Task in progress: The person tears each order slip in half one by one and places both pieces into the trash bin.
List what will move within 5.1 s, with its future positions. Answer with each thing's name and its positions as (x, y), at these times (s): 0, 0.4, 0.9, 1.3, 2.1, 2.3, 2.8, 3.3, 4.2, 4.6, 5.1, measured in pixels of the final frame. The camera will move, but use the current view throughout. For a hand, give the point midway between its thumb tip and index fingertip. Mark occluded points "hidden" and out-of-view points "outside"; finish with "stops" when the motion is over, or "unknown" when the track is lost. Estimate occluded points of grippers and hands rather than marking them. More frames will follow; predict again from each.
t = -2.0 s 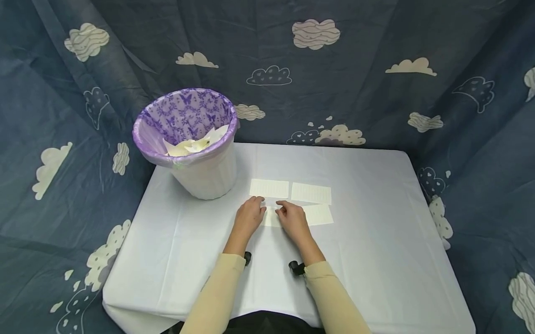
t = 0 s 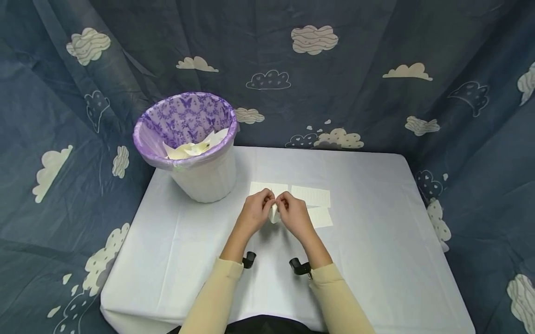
cream paper order slip: (274, 212) (281, 207) (286, 208) (287, 208) (288, 204) (287, 202) (285, 197) (280, 195) (266, 194) (261, 193) (258, 186)
left hand: (283, 200) (288, 196) (292, 195) (293, 194) (292, 192) (290, 191) (281, 186) (270, 184) (259, 183) stops
right hand: (284, 201) (288, 197) (293, 197) (294, 196) (298, 193) (299, 193) (302, 192) (305, 192) (309, 193) (310, 192) (315, 187)

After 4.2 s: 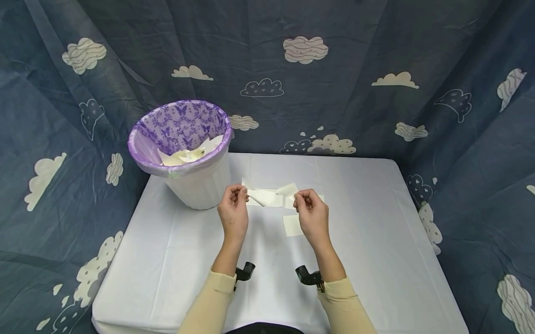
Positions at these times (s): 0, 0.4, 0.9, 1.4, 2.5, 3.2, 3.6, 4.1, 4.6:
cream paper order slip: (261, 199) (255, 197) (253, 191) (246, 178) (175, 140) (194, 146) (194, 146) hidden hidden
left hand: (253, 187) (249, 187) (250, 188) (242, 174) (175, 140) (182, 137) (187, 137) (213, 142) (249, 155)
right hand: (303, 197) (304, 196) (308, 191) (297, 175) (231, 139) (219, 137) (225, 137) (253, 143) (275, 154)

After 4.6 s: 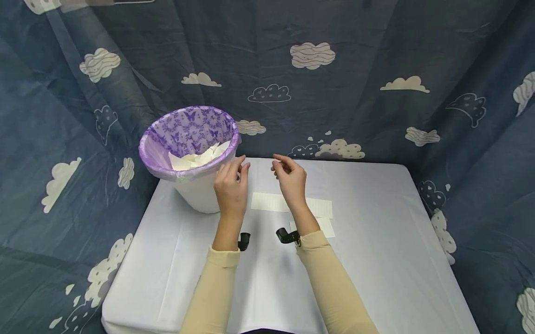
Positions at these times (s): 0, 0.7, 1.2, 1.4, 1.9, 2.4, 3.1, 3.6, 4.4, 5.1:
cream paper order slip: (271, 202) (271, 202) (271, 202) (271, 202) (276, 192) (274, 192) (277, 194) (291, 204) hidden hidden
left hand: (255, 160) (268, 181) (274, 190) (275, 192) (276, 192) (279, 194) (282, 189) (287, 190) (294, 191) (295, 191)
right hand: (281, 159) (286, 180) (286, 189) (286, 191) (285, 193) (281, 194) (285, 190) (291, 190) (298, 193) (298, 193)

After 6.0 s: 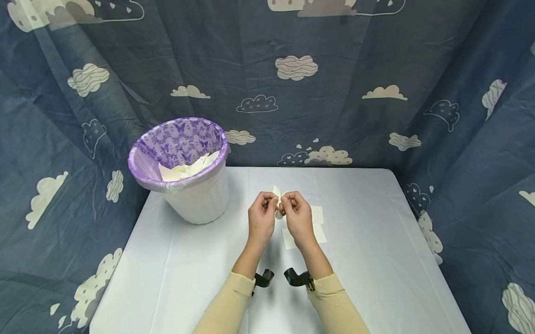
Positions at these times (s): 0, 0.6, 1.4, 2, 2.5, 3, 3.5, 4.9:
cream paper order slip: (278, 202) (277, 206) (272, 202) (262, 199) (258, 196) (255, 193) (251, 190) (210, 152)
left hand: (285, 198) (281, 198) (270, 194) (263, 192) (258, 191) (256, 191) (253, 192) (214, 160)
right hand: (289, 199) (289, 200) (290, 201) (295, 203) (297, 202) (298, 202) (303, 201) (266, 160)

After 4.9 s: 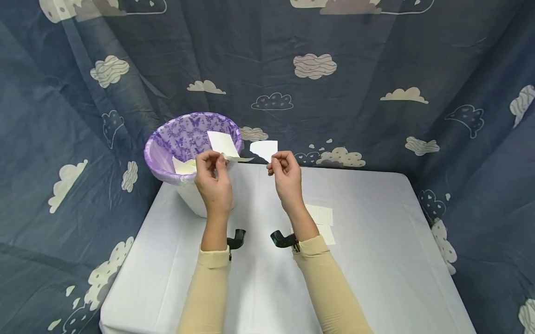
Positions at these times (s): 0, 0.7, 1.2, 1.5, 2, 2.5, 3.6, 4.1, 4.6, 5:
cream paper order slip: (226, 148) (199, 146) (211, 156) (211, 156) hidden hidden hidden hidden hidden hidden
left hand: (229, 156) (199, 145) (204, 143) (205, 143) (226, 144) (257, 154) (285, 185) (295, 200) (303, 214) (307, 221)
right hand: (280, 158) (238, 144) (234, 143) (238, 143) (259, 148) (281, 158) (316, 191) (323, 207) (324, 215) (322, 219)

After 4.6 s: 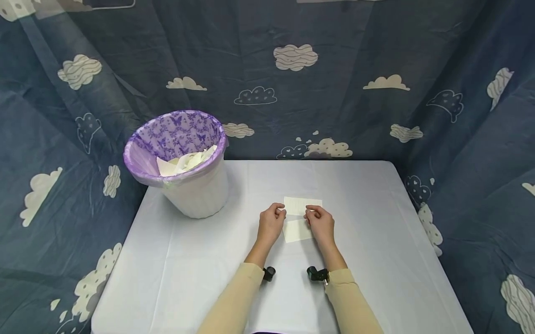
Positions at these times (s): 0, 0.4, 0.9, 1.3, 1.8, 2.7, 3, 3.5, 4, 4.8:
cream paper order slip: (300, 230) (300, 230) (301, 226) (300, 226) (292, 224) (268, 203) (256, 190) (247, 184) (250, 184) (245, 188)
left hand: (292, 208) (297, 215) (299, 216) (302, 220) (299, 216) (290, 201) (284, 194) (281, 188) (281, 187) (275, 185)
right hand: (313, 208) (311, 212) (314, 213) (309, 214) (302, 217) (292, 202) (287, 195) (284, 189) stops

